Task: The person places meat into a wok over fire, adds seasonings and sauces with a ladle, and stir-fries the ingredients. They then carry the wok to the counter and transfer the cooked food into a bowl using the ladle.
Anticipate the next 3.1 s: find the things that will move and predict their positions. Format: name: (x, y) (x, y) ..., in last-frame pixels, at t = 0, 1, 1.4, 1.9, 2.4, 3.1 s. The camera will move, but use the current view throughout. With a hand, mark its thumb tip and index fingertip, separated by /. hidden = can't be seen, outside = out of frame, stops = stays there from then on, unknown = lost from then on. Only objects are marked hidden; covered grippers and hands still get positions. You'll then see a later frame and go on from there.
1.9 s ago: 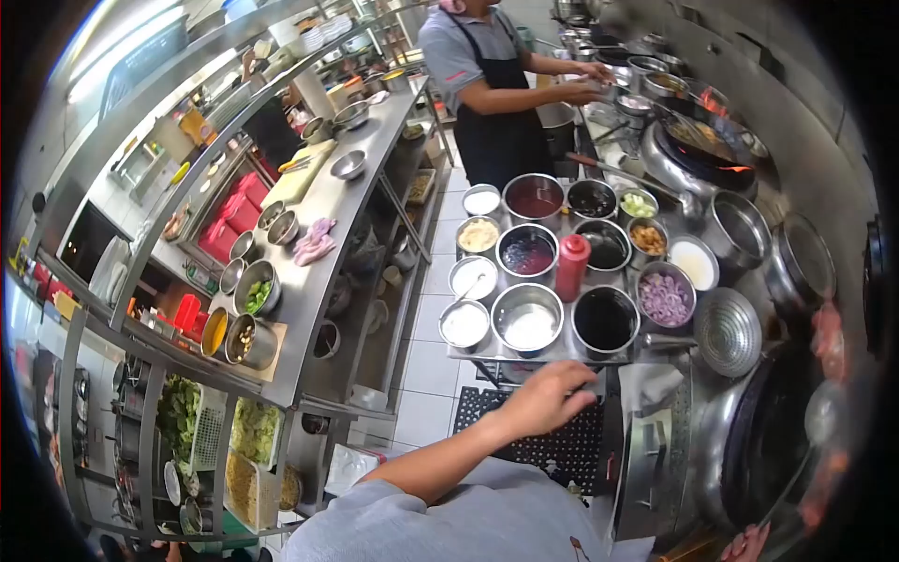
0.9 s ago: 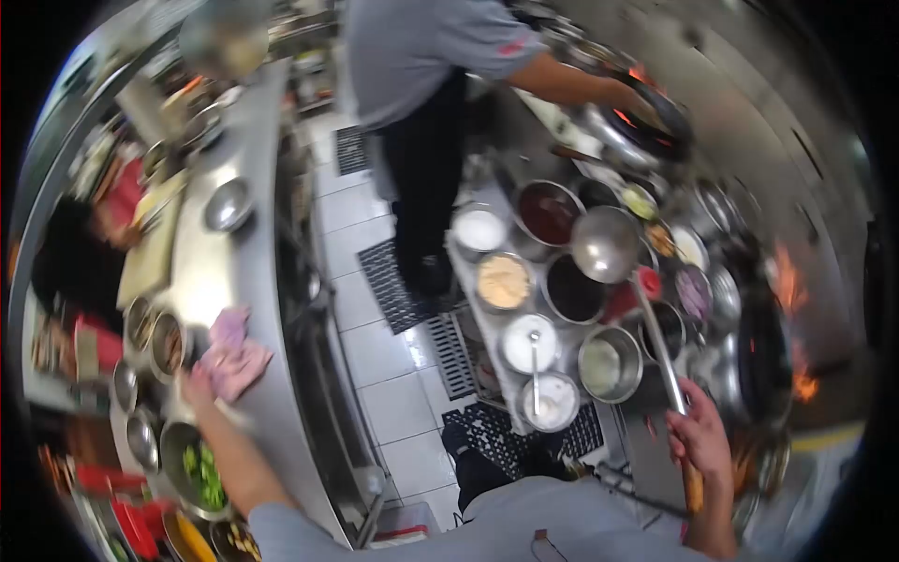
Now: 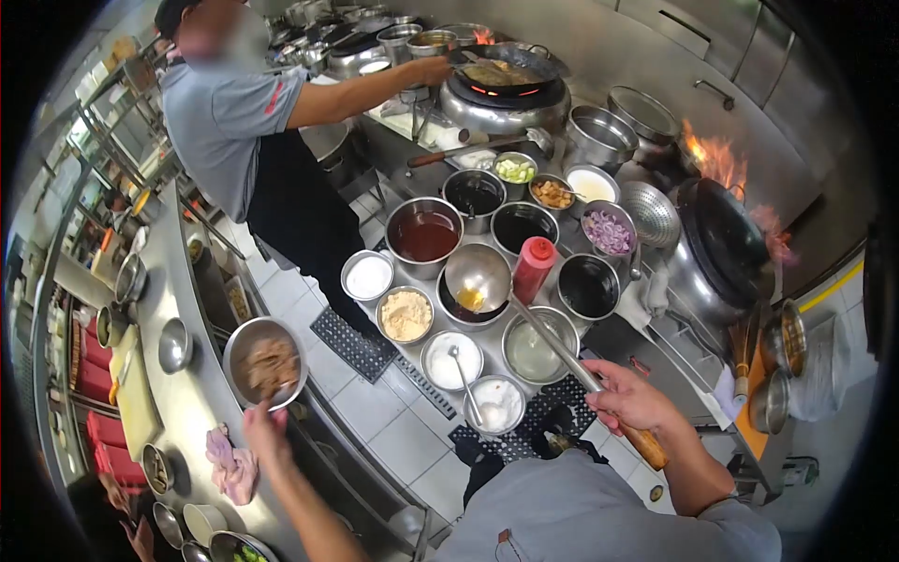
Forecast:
long steel ladle with wooden handle: (523, 315) (798, 277) (808, 403) (784, 424) (807, 371) (773, 256)
small steel meat bowl: (265, 364) (733, 209) (749, 211) (747, 210) (735, 189) (743, 228)
sliced meat pieces: (268, 365) (704, 206) (722, 252) stops
left hand: (263, 400)/(262, 405) (704, 212)/(698, 208) (724, 205)/(726, 193) (720, 206)/(715, 207) (709, 192)/(704, 195) (721, 223)/(717, 224)
right hand: (589, 398)/(579, 367) (795, 363)/(794, 340) (789, 456)/(793, 449) (762, 459)/(764, 460) (799, 429)/(797, 418) (768, 318)/(771, 301)

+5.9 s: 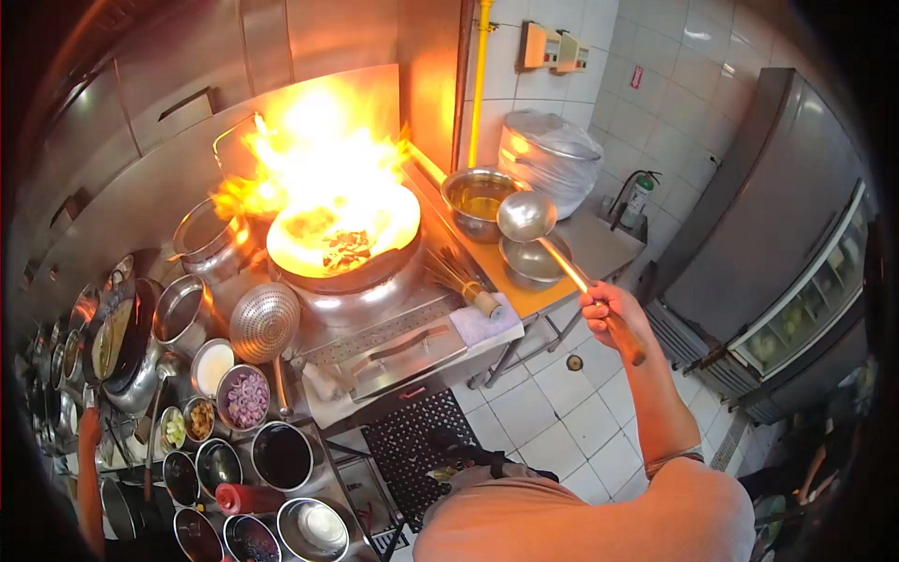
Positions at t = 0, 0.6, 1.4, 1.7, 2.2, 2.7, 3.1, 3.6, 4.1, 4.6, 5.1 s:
long steel ladle with wooden handle: (556, 256) (411, 213) (384, 188) (369, 173) (228, 380) (235, 446) (224, 442) (215, 392) (379, 224) (393, 197) (387, 210)
left hand: outside/(220, 561) (392, 271)/(378, 255) (390, 262)/(381, 266) (390, 266)/(378, 260) (347, 434)/(323, 423) (336, 471)/(319, 465) (332, 480)/(316, 475) (336, 460)/(319, 453) (369, 348)/(356, 330) (383, 268)/(372, 252) (360, 323)/(349, 314)
right hand: (591, 293)/(589, 286) (471, 251)/(454, 231) (436, 223)/(423, 205) (421, 211)/(409, 200) (315, 378)/(292, 370) (300, 447)/(276, 432) (292, 443)/(272, 432) (305, 387)/(285, 390) (432, 249)/(416, 234) (452, 221)/(430, 203) (449, 229)/(432, 217)

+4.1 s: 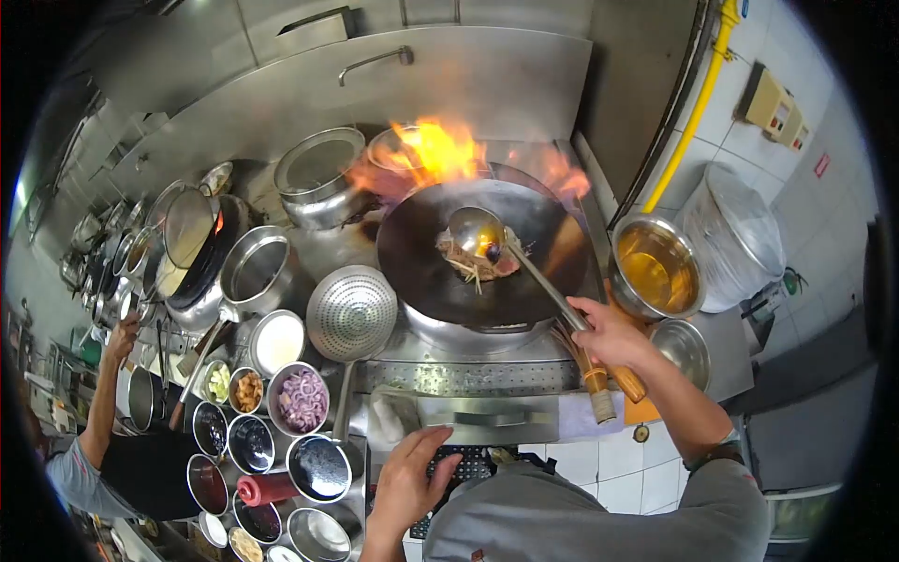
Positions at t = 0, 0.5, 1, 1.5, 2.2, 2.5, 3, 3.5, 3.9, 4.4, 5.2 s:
long steel ladle with wooden handle: (531, 273) (560, 235) (547, 253) (538, 257) (514, 233) (295, 327) (221, 439) (225, 442) (225, 432) (499, 254) (536, 226)
left hand: (455, 458)/(449, 433) (515, 368)/(510, 342) (458, 419)/(449, 402) (420, 446)/(412, 427) (214, 457)/(216, 468) (224, 452)/(234, 459) (225, 481)/(235, 485) (224, 482)/(235, 486) (221, 473)/(233, 477) (214, 529)/(224, 528) outside
right hand: (581, 340)/(570, 305) (616, 302)/(601, 265) (611, 320)/(597, 287) (596, 322)/(585, 285) (579, 326)/(567, 284) (393, 427)/(381, 367) (267, 470)/(255, 442) (267, 473)/(260, 445) (272, 460)/(266, 439) (551, 334)/(542, 290) (598, 295)/(588, 258)

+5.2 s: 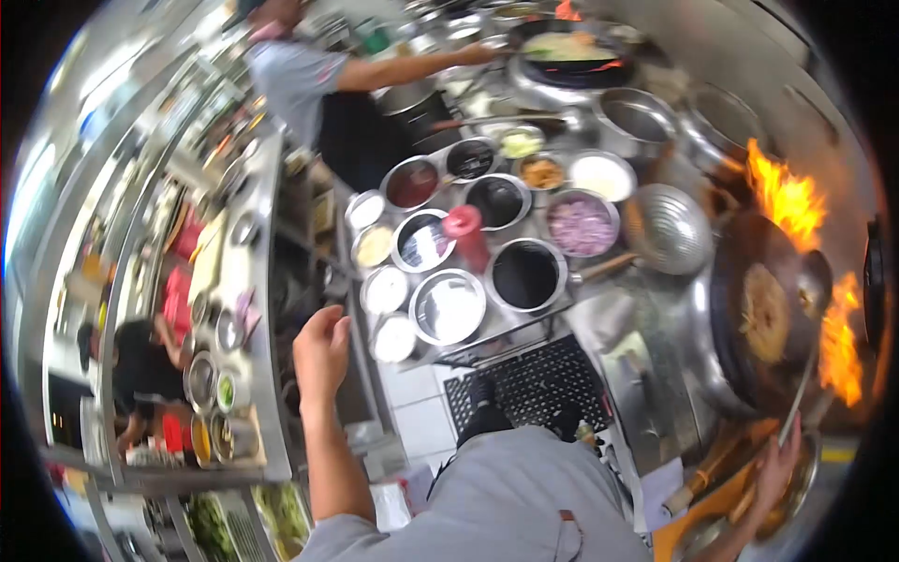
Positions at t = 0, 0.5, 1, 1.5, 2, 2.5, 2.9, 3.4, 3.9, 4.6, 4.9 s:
long steel ladle with wooden handle: (811, 351) (642, 210) (496, 201) (464, 220) (435, 234) (429, 254) (412, 279) (419, 279) (420, 287) (426, 315) (438, 328)
thin metal seasoning spoon: hidden (382, 306) (380, 279) (351, 254) (354, 252) (348, 256) (350, 253) (350, 257) (364, 286) (327, 293) (366, 342)
left hand: (345, 322)/(336, 311) (372, 350)/(375, 334) (372, 285)/(369, 277) (337, 252)/(338, 253) (339, 248)/(343, 250) (327, 253)/(331, 255) (337, 252)/(341, 253) (330, 256)/(334, 259) (354, 290)/(354, 290) (308, 302)/(311, 301) (356, 346)/(356, 345)
right hand: (776, 439)/(799, 413) (649, 387)/(686, 337) (496, 343)/(540, 299) (455, 344)/(492, 304) (423, 342)/(461, 303) (424, 366)/(455, 322) (416, 377)/(438, 338) (425, 384)/(445, 340) (428, 389)/(447, 347) (452, 424)/(465, 379) (477, 434)/(483, 386)

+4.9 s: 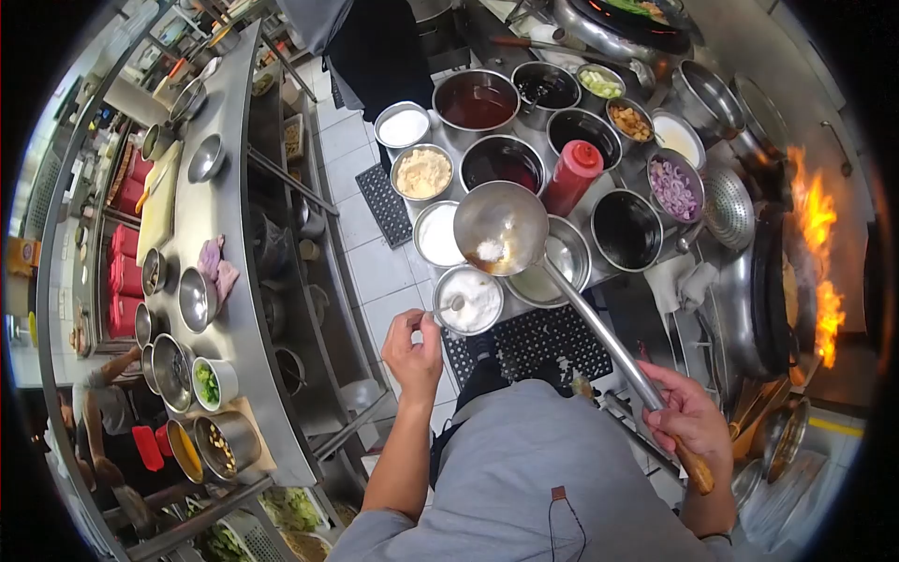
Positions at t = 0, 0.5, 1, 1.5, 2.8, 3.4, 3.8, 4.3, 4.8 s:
long steel ladle with wooden handle: (572, 295) (585, 307) (600, 293) (600, 287) (812, 358) (810, 354) (808, 352) (819, 368) (817, 372)
red squeeze bottle: (572, 177) (572, 177) (572, 177) (572, 177) (618, 149) (788, 263) (795, 265) (789, 253) (789, 256)
thin metal seasoning spoon: (438, 311) (405, 315) (429, 250) (416, 242) stops
left hand: (425, 318)/(424, 316) (374, 325)/(379, 323) (428, 256)/(417, 247) (425, 259)/(426, 259) (636, 162)/(607, 111) (795, 280)/(800, 233) (807, 287)/(809, 262) (797, 286)/(802, 262) (798, 286)/(800, 267)
right hand: (651, 424)/(639, 367) (666, 432)/(654, 380) (671, 431)/(665, 376) (666, 430)/(662, 373) (793, 400)/(800, 384) (792, 394)/(798, 379) (793, 392)/(794, 378) (795, 419)/(799, 402) (795, 420)/(797, 403)

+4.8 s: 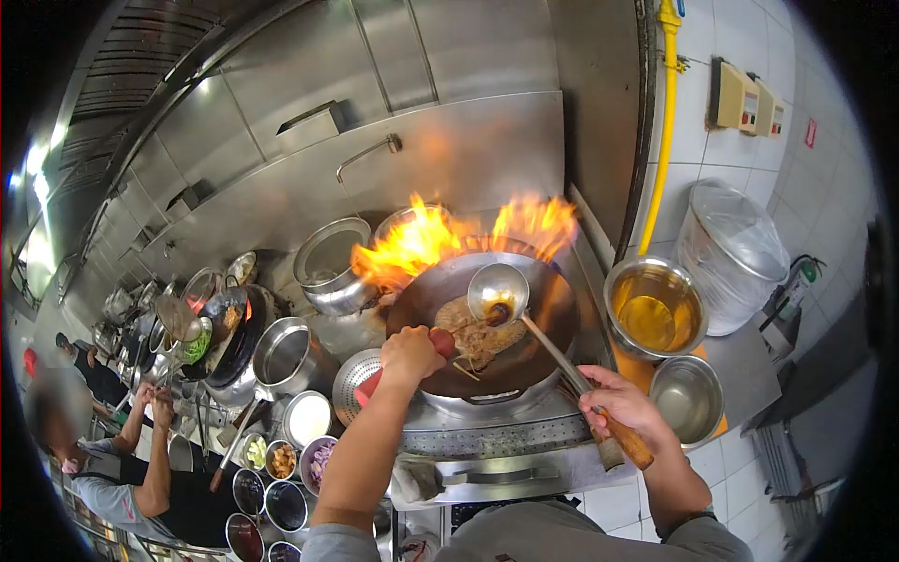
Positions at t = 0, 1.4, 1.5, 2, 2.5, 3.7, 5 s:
long steel ladle with wooden handle: (544, 340) (375, 542) (375, 545) (376, 550) (369, 543) (529, 316) (356, 201)
red squeeze bottle: (407, 364) (272, 555) (275, 554) (287, 553) (294, 544) hidden hidden
left hand: (439, 360)/(425, 342) (280, 544)/(252, 546) (284, 542)/(255, 545) (295, 540)/(269, 541) (303, 533)/(278, 536) (514, 401)/(501, 396) (353, 550)/(323, 534)
right hand: (586, 401)/(577, 374) outside/(438, 553) outside/(435, 556) outside outside/(435, 558) (575, 358)/(562, 325) (368, 203)/(373, 203)

